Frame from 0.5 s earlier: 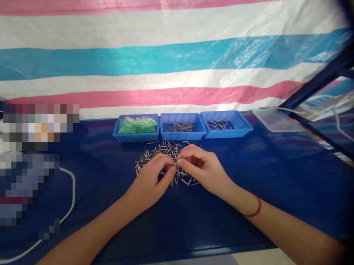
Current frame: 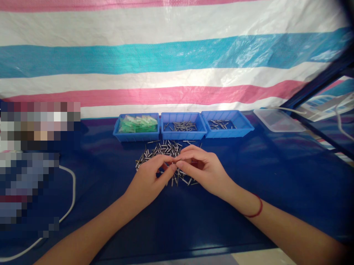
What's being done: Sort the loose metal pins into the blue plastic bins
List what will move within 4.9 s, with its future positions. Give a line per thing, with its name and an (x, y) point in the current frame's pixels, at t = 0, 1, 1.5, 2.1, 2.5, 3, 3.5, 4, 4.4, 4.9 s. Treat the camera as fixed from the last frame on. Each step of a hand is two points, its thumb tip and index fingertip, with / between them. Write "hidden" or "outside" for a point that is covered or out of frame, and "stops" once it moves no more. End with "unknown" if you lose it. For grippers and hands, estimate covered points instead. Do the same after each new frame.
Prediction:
silver metal pin: hidden (163, 172) (173, 161) (174, 162) (179, 160) (207, 134) hidden hidden hidden hidden
silver metal pin: hidden hidden hidden hidden hidden hidden hidden hidden (169, 159) (177, 164)
left hand: (175, 167)/(176, 165) (161, 170)/(160, 172) (171, 165)/(170, 162) (170, 163)/(170, 162) (171, 165)/(172, 163) (168, 162)/(170, 154) (151, 188)/(148, 185) (156, 171)/(153, 176) (165, 158)/(166, 160) (179, 170)/(180, 164)
right hand: (179, 164)/(175, 163) (201, 134)/(195, 138) (176, 166)/(176, 173) (176, 166)/(174, 171) (181, 164)/(181, 163) (211, 131)/(210, 140) (226, 119)/(223, 119) (186, 162)/(179, 162) (176, 168)/(174, 171) (180, 164)/(179, 164)

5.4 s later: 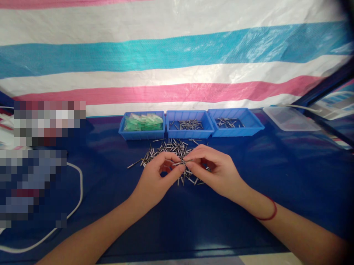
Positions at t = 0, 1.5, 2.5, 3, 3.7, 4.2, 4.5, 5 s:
silver metal pin: hidden (178, 166) (174, 166) (234, 107) hidden hidden hidden hidden
left hand: (183, 167)/(180, 164) (175, 165)/(173, 170) (175, 168)/(174, 169) (176, 173)/(173, 173) (170, 172)/(165, 175) (177, 165)/(178, 169) (179, 167)/(182, 167) (177, 166)/(176, 159)
right hand: (189, 165)/(183, 163) (180, 172)/(177, 168) (186, 168)/(181, 169) (233, 117)/(226, 122) (193, 148)/(194, 160) (183, 161)/(183, 165) (184, 163)/(183, 166) (187, 161)/(182, 163)

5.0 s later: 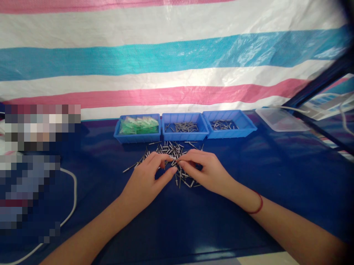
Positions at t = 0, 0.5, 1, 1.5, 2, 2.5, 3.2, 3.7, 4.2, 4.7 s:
silver metal pin: hidden hidden hidden hidden hidden hidden (168, 153) (170, 141) (191, 123) hidden
pile of loose metal pins: (173, 162) (173, 162) (173, 162) (171, 163) (172, 165) (165, 169) (177, 178) stops
left hand: (172, 169)/(171, 163) (163, 171)/(163, 156) (162, 190)/(160, 160) (167, 170)/(161, 148) (162, 155)/(159, 144) (151, 153)/(153, 152) (168, 158)/(172, 154) (170, 147)/(170, 145) (169, 151)/(165, 138) (170, 162)/(167, 158)
right hand: (182, 164)/(178, 167) (215, 130)/(207, 131) (186, 195)/(188, 151) (180, 167)/(179, 150) (181, 162)/(180, 151) (174, 164)/(174, 156) (173, 157)/(173, 156) (174, 145)/(171, 146) (195, 129)/(190, 134) (208, 123)/(202, 130)

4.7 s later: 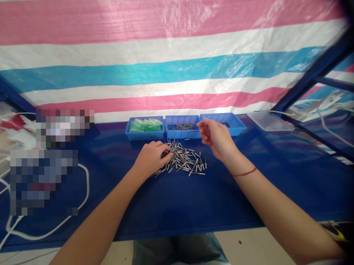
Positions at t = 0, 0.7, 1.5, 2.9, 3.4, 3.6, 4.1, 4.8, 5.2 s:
left hand: (173, 155)/(170, 153) (171, 145)/(173, 145) (174, 147)/(173, 144) (168, 149)/(168, 152) (172, 146)/(171, 143) (171, 146)/(171, 146) (169, 144)/(170, 143) (171, 149)/(172, 147) (175, 156)/(173, 154)
right hand: (203, 120)/(198, 126) (175, 145)/(175, 146) (181, 144)/(180, 145) (183, 142)/(181, 146) (176, 150)/(174, 154) (175, 151)/(173, 154) (178, 145)/(177, 144) (215, 114)/(213, 123) (213, 114)/(215, 114)

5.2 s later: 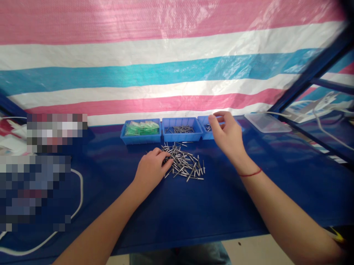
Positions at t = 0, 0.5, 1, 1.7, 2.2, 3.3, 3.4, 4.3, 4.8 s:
silver metal pin: hidden hidden (171, 150) (170, 150) (218, 115) hidden hidden hidden hidden
left hand: (172, 160)/(170, 158) (172, 160)/(170, 161) (171, 153)/(172, 154) (170, 153)/(170, 151) (167, 152)/(168, 149) (169, 160)/(166, 162) (167, 159)/(165, 161) (172, 161)/(171, 162) (171, 158)/(171, 157)
right hand: (211, 117)/(213, 117) (183, 145)/(181, 148) (173, 153)/(173, 154) (180, 150)/(177, 152) (218, 116)/(214, 120) (183, 144)/(184, 151) (183, 145)/(183, 152) (181, 148)/(180, 154) (182, 149)/(179, 153)

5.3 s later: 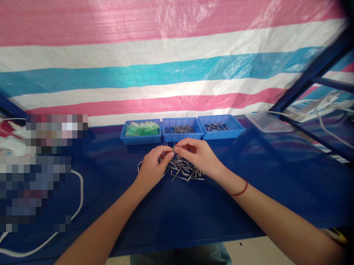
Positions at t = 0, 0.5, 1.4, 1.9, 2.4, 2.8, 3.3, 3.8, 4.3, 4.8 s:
left hand: (171, 154)/(172, 153) (170, 154)/(170, 151) (171, 163)/(171, 164) (172, 164)/(170, 164) (168, 151)/(169, 152) (171, 154)/(173, 154) (169, 153)/(169, 150) (174, 162)/(176, 159) (176, 169)/(174, 169) (171, 153)/(172, 153)
right hand: (175, 150)/(175, 151) (178, 152)/(175, 152) (200, 127)/(196, 131) (187, 139)/(185, 144) (176, 152)/(173, 152) (175, 150)/(175, 150) (177, 150)/(172, 150) (217, 116)/(209, 122) (200, 124)/(196, 134) (176, 157)/(172, 152)

